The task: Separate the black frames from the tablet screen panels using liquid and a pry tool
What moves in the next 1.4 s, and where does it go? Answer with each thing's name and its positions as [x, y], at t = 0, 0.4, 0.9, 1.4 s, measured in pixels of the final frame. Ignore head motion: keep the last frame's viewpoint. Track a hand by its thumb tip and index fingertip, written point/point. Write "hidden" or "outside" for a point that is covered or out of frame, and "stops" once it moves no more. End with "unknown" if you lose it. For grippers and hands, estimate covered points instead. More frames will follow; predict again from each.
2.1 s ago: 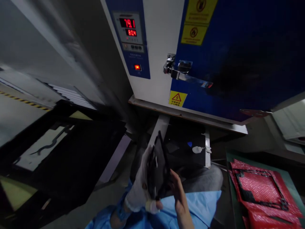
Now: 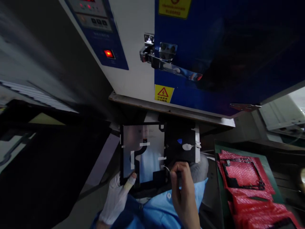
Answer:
tablet screen panel with black frame: [143, 156] [143, 159] [147, 161] [148, 160]
left hand: [123, 180]/[133, 176] [128, 179]/[135, 177] [134, 180]/[136, 178] [131, 179]/[135, 178]
right hand: [175, 170]/[170, 175] [173, 164]/[171, 165] [176, 165]/[172, 167] [173, 167]/[174, 164]

